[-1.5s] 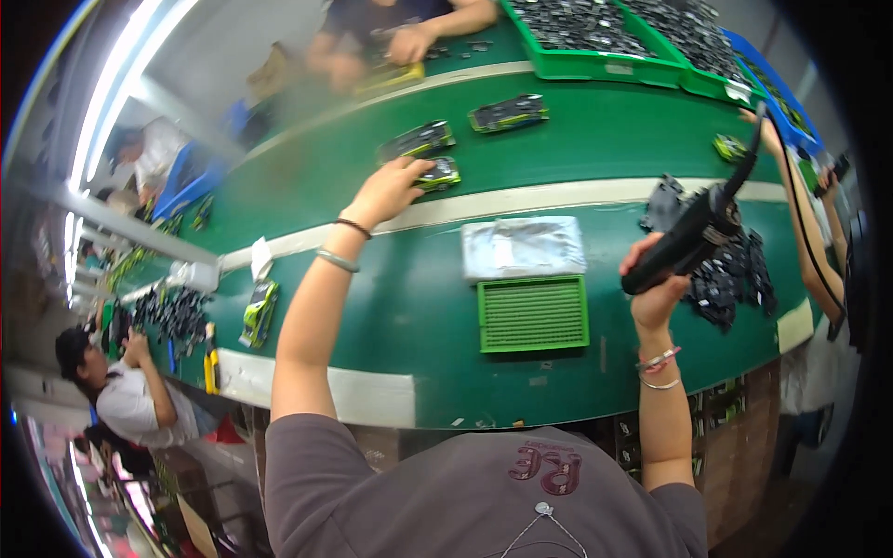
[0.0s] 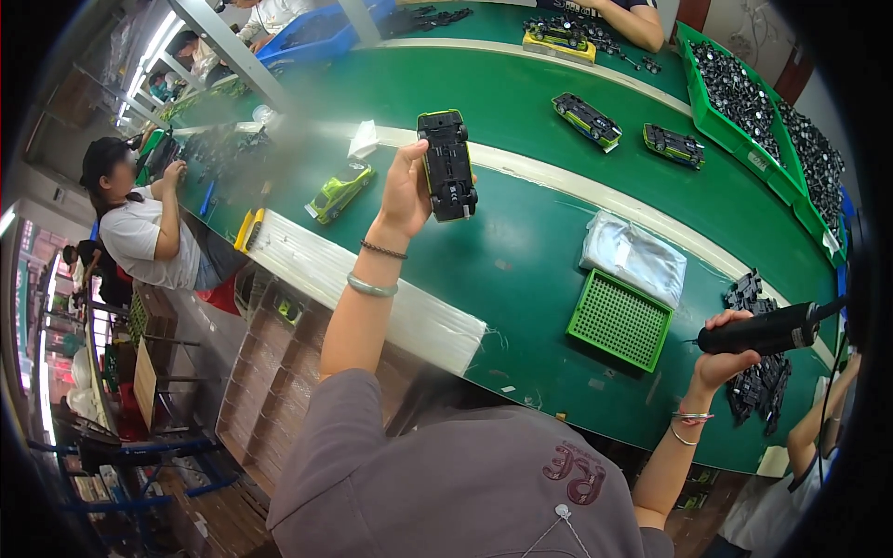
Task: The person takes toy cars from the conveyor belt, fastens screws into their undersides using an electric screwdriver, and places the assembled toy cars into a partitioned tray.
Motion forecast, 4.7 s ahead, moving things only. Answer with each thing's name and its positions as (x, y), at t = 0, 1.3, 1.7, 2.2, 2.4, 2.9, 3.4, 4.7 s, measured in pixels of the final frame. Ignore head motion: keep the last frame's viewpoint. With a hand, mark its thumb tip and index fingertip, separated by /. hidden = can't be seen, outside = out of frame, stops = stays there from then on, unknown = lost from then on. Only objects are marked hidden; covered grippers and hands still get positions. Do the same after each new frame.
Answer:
black electric screwdriver: (758, 332) (705, 305) stops
lime green toy car: (446, 165) (585, 273) (589, 268) (599, 274) (590, 269) (600, 285) (594, 271) (570, 264)
left hand: (422, 143)/(460, 139) (590, 259)/(600, 244) (596, 261)/(597, 247) (607, 275)/(601, 248) (595, 257)/(596, 240) (604, 271)/(609, 244) (599, 244)/(602, 221) (537, 239)/(581, 240)
right hand: (757, 365)/(736, 312) (608, 261)/(594, 238) (611, 264)/(613, 239) (625, 265)/(633, 247) (615, 268)/(631, 244) (616, 271)/(618, 247) (620, 244)/(612, 224) (544, 307)/(597, 236)

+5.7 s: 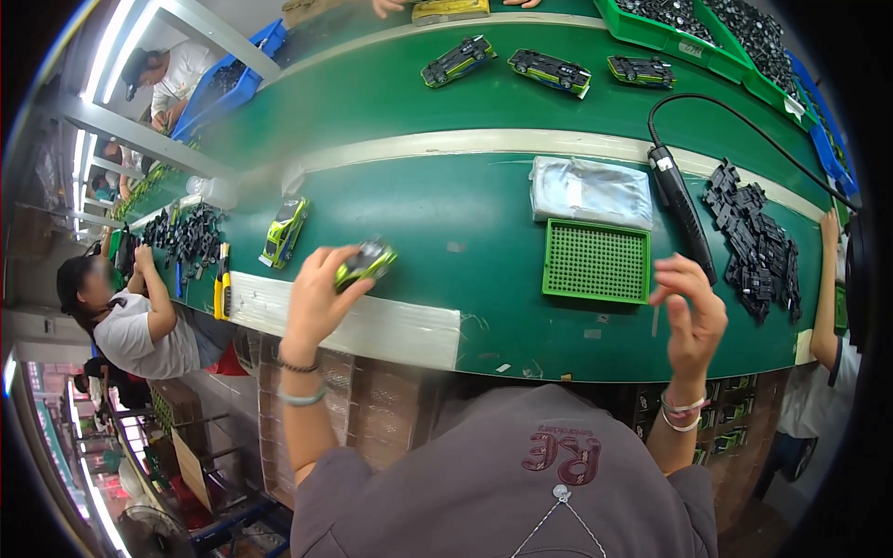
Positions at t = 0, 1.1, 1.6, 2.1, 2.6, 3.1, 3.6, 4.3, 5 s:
black electric screwdriver: (682, 212) (682, 212) (682, 212) (682, 212) (682, 212) (682, 212) (682, 212) (670, 196) (758, 255)
lime green toy car: (361, 265) (385, 225) (352, 262) (468, 154) (285, 322) (281, 393) hidden hidden hidden
lime green toy car: (550, 73) (550, 73) (550, 73) (550, 73) (550, 73) (550, 73) (550, 73) (594, 78) (606, 185)
left hand: (364, 283)/(355, 250) (381, 230)/(369, 187) (356, 284)/(330, 230) (470, 176)/(467, 145) (299, 343)/(276, 327) (284, 388)/(272, 396) (212, 309)/(203, 312) (574, 89)/(597, 64) (585, 212)/(602, 178)
right hand: (670, 292)/(659, 276) (734, 293)/(714, 284) (734, 280)/(711, 267) (743, 298)/(720, 285) (757, 268)/(737, 250) (766, 257)/(752, 240) (712, 252)/(718, 238) (671, 234)/(695, 207) (736, 279)/(725, 232)

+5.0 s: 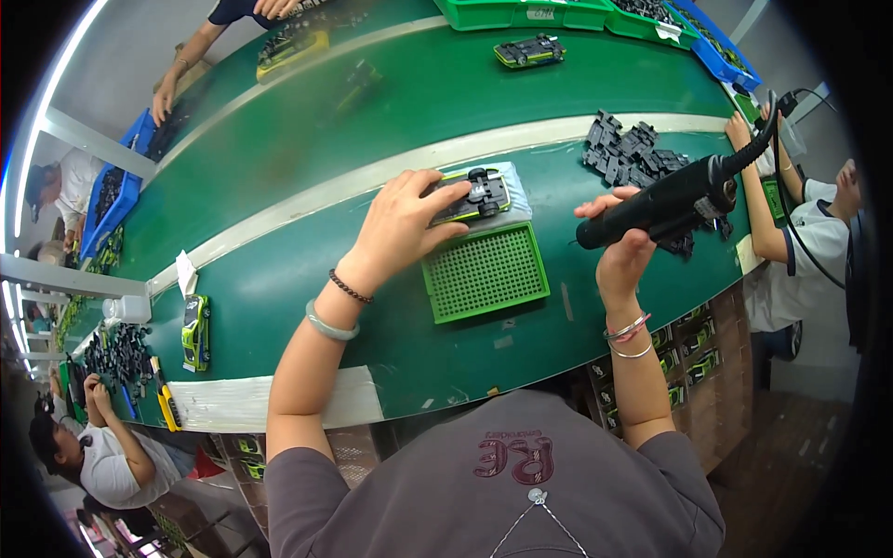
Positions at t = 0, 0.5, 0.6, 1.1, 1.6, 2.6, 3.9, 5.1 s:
black electric screwdriver: (659, 204) (641, 186) (628, 187) (615, 188) (617, 170) (547, 87) (596, 166) (426, 94)
right hand: (639, 240)/(617, 190) (671, 265)/(570, 188) (657, 263)/(557, 195) (632, 259)/(545, 195) (644, 241)/(551, 182) (570, 127)/(501, 128) (618, 222)/(530, 181) (465, 148)/(386, 147)

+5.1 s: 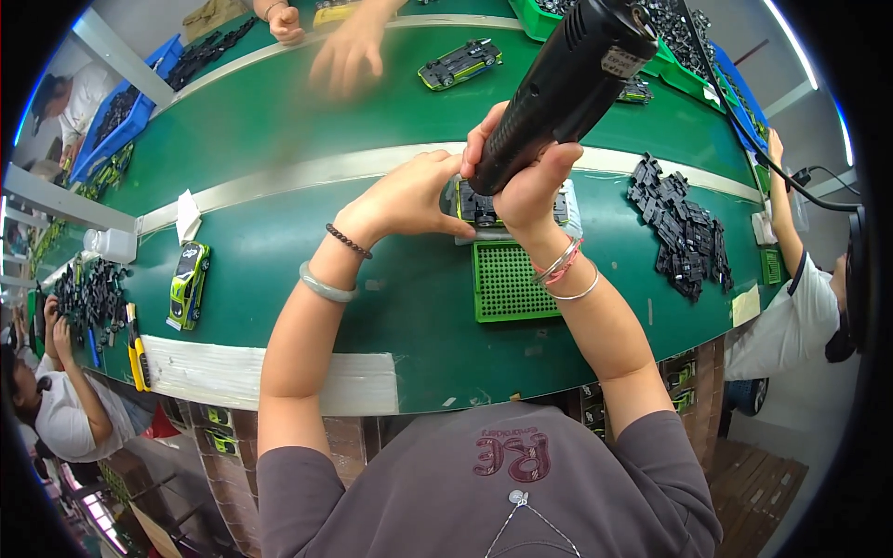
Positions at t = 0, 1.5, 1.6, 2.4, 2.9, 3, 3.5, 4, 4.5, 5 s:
black electric screwdriver: (558, 98) (691, 229) (692, 229) (675, 220) (677, 222) (673, 216) (673, 211) (675, 201) (671, 212) (675, 226)
lime green toy car: (508, 204) (481, 171) (473, 160) (513, 101) (447, 103) (341, 111) (144, 375) (234, 475) (232, 481) (230, 497)
lime green toy car: hidden (367, 77) (367, 77) (367, 77) (367, 77) (367, 77) (367, 77) (367, 77) (367, 77) (387, 73)
left hand: (470, 231)/(474, 173) (449, 188)/(450, 140) (437, 168)/(439, 122) (525, 88)/(518, 72) (417, 118)/(424, 99) (321, 135)/(323, 115) (158, 353)/(143, 345) (225, 469)/(217, 475) (125, 349)/(120, 347) (389, 89)/(389, 63)
right hand: (595, 163)/(482, 131) (699, 274)/(647, 217) (696, 272)/(645, 218) (679, 264)/(630, 219) (674, 262)/(638, 214) (674, 256)/(639, 211) (683, 239)/(642, 196) (683, 230)/(644, 190) (683, 246)/(639, 203) (678, 268)/(636, 218)

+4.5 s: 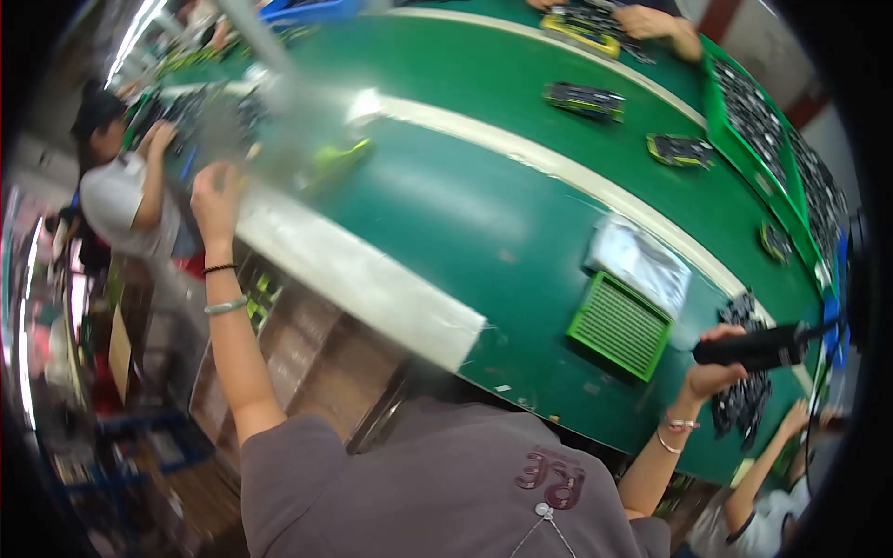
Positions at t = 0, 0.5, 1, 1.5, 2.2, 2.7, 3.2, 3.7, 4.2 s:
black electric screwdriver: (749, 349) (748, 360) (749, 350) (755, 362) (751, 342) (750, 330) (789, 316) (776, 267) (770, 259)
lime green toy car: (585, 100) (598, 102) (660, 188) (656, 270) stops
left hand: (236, 167)/(232, 164) (593, 116)/(603, 95) (641, 202)/(658, 177) (636, 282)/(662, 268) (634, 282)/(662, 268) unknown
right hand: (745, 379)/(729, 328) (734, 392)/(722, 337) (734, 376)/(715, 333) (738, 390)/(721, 336) (737, 392)/(705, 309) (736, 378)/(702, 304) (780, 371)/(749, 276) (770, 313)/(725, 254) (769, 301)/(719, 252)

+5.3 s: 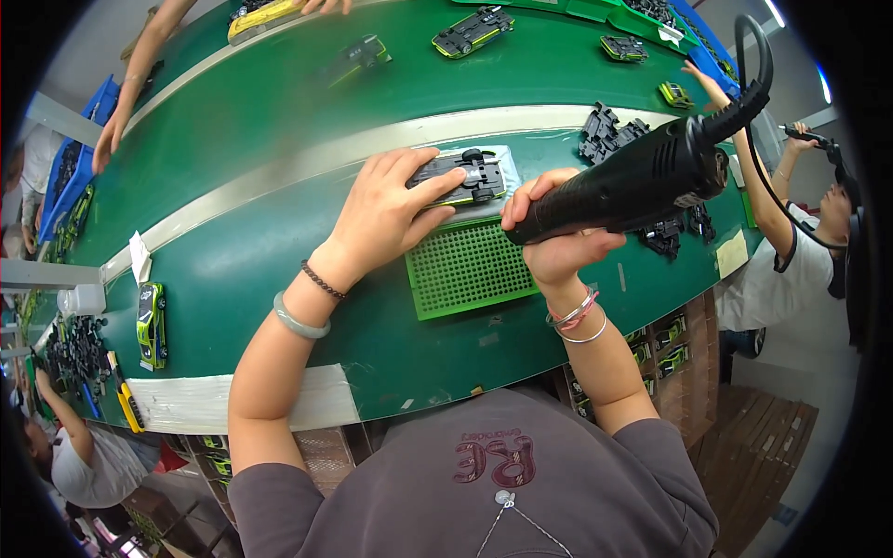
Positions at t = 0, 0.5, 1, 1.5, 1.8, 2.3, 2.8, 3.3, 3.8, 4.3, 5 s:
black electric screwdriver: (617, 184) (653, 143) (449, 56) (393, 60) (388, 67) (674, 187) (650, 189) (652, 190) (645, 191) (645, 190) (639, 183)
lime green toy car: hidden (441, 182) (444, 186) (446, 186) (445, 184) (219, 140) (218, 136) (249, 110) (160, 190) (272, 99) (99, 274)
right hand: (632, 251)/(534, 186) (698, 234)/(547, 134) (488, 134)/(375, 118) (405, 119)/(360, 135) (419, 118)/(367, 135) (690, 240)/(618, 177) (663, 236)/(600, 184) (668, 237)/(604, 184) (658, 235)/(600, 184) (659, 236)/(601, 184) (646, 220)/(593, 175)

